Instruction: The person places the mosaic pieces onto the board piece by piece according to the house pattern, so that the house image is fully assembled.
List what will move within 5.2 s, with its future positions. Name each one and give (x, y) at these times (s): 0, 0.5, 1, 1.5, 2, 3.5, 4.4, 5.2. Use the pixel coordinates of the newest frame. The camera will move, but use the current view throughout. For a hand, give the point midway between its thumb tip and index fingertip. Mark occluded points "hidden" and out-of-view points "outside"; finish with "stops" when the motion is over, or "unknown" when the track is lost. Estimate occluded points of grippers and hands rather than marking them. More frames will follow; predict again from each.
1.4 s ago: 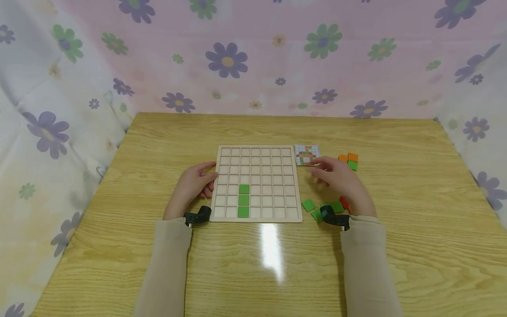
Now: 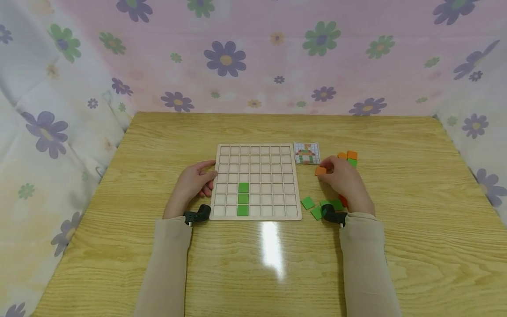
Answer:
orange square tile: (321, 171) (308, 174) (291, 175) (266, 195) (258, 204) (255, 210) stops
right hand: (325, 171) (314, 169) (295, 173) (272, 193) (262, 202) (267, 189) (319, 171) (333, 178)

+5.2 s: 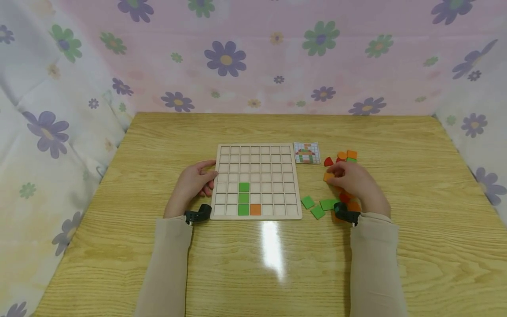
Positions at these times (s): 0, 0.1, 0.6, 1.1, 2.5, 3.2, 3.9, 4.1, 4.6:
orange square tile: (328, 177) (329, 176) (327, 175) (317, 174) (268, 206) (267, 210) stops
right hand: (333, 177) (332, 178) (331, 175) (320, 173) (273, 205) (269, 207) (266, 190) (270, 193) (298, 194)

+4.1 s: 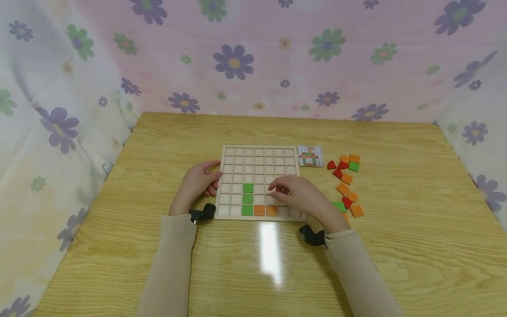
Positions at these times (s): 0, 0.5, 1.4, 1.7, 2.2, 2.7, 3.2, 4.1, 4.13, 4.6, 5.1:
green square tile: hidden hidden (311, 204) (312, 203) (310, 199) (299, 200) (287, 207) (283, 211) stops
right hand: (275, 194) (302, 195) (313, 207) (315, 205) (314, 198) (303, 198) (293, 205) (288, 210) stops

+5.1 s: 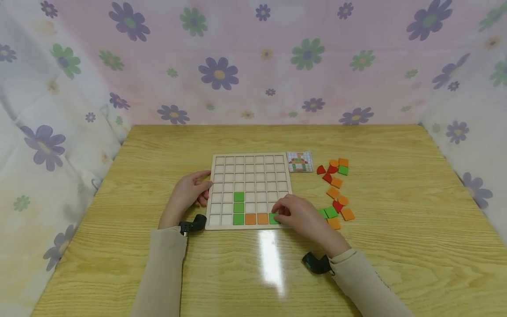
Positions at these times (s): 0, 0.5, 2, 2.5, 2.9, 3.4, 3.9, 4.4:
green square tile: (331, 212) (331, 212) (330, 210) (330, 210) (329, 209) (325, 206) (319, 205) (306, 197)
right hand: (279, 217) (280, 211) (334, 211) (335, 211) (334, 211) (330, 207) (324, 207) (311, 198)

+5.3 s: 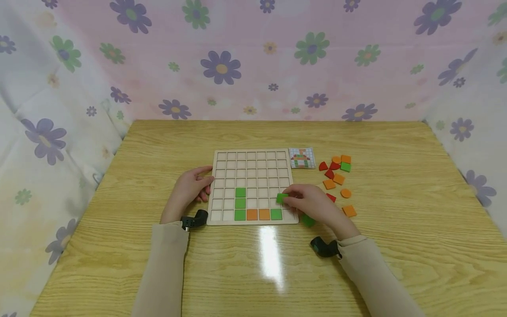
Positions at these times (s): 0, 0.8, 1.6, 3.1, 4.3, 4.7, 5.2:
right hand: (287, 200) (280, 199) (279, 199) (336, 172) (350, 166) stops

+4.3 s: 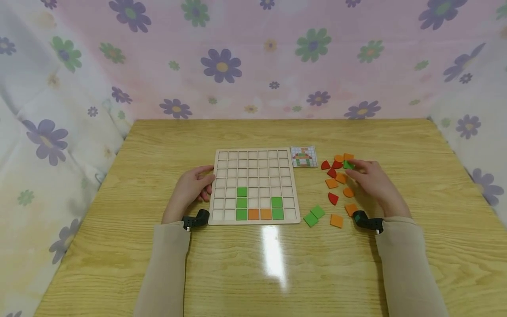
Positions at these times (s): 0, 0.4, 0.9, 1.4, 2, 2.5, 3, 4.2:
green square tile: (348, 166) (348, 165) (348, 168) (349, 170) (350, 172) (344, 168) (336, 166) (292, 180)
right hand: (353, 165) (352, 165) (352, 167) (354, 170) (356, 171) (352, 164) (342, 165) (298, 180)

